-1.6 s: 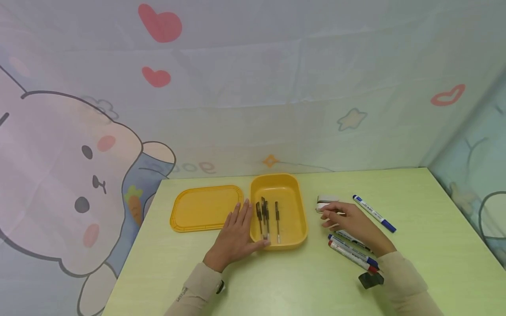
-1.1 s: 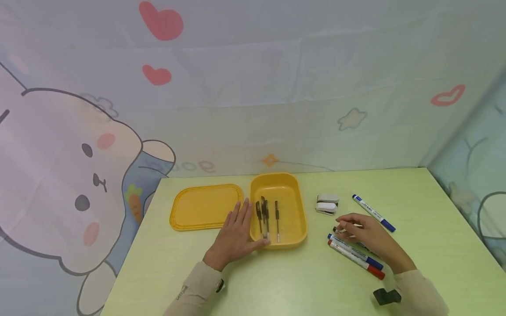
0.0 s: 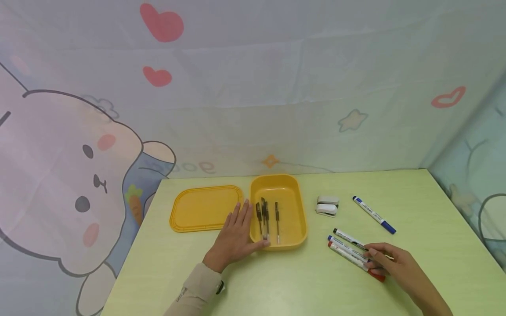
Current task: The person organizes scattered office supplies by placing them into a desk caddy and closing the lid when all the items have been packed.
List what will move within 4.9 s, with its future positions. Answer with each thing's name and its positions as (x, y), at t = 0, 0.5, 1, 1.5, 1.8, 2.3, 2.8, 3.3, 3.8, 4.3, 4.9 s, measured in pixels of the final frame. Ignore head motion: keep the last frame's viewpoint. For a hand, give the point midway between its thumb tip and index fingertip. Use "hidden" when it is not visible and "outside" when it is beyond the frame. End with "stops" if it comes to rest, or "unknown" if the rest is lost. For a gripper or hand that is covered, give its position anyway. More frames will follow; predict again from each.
white marker with red cap: (356, 261) (356, 261) (356, 261) (356, 261) (356, 261) (358, 259) (358, 252) (357, 247) (356, 241) (350, 233) (337, 222)
right hand: (357, 242) (366, 252) (371, 259) (365, 265) (363, 267) (365, 262) (365, 246) (365, 232) (362, 224) (357, 214) (343, 202)

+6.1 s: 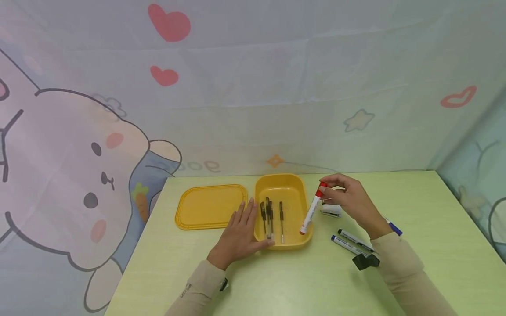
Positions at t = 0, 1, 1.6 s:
white marker with red cap: (314, 208) (301, 211) (292, 219)
right hand: (314, 185) (294, 188) unknown

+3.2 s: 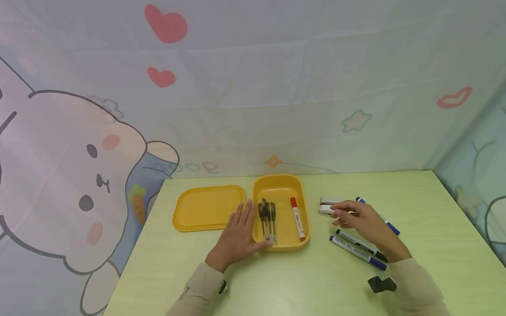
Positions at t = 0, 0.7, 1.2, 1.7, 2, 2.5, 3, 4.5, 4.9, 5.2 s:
white marker with blue cap: (357, 253) (357, 253) (357, 253) (357, 253) (357, 253) (357, 253) (358, 253) (369, 253) (373, 251) (374, 249)
right hand: (326, 208) (346, 221) (357, 232) (367, 242) (370, 246) (372, 250) (368, 252) (379, 252) (383, 242) (382, 235)

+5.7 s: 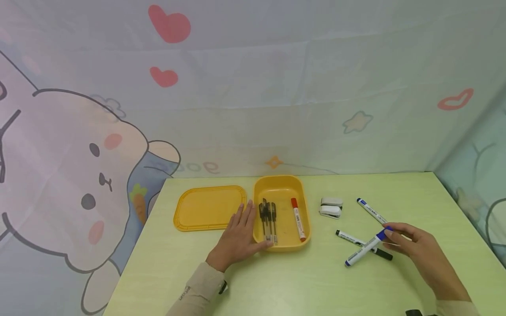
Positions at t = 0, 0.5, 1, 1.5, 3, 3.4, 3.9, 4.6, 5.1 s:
white marker with blue cap: (369, 247) (358, 237) (348, 227) (334, 219) (302, 213) (302, 219) (280, 222) stops
right hand: (374, 224) (362, 212) (350, 202) (337, 195) (299, 191) (294, 196) (291, 203) (304, 207) (316, 210)

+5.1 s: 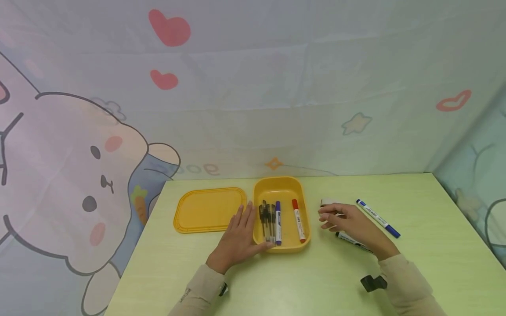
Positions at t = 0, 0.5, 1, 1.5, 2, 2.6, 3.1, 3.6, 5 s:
right hand: (315, 211) (324, 216) (332, 219) (341, 223) (350, 229) (367, 238) (373, 242) (378, 243) (379, 246)

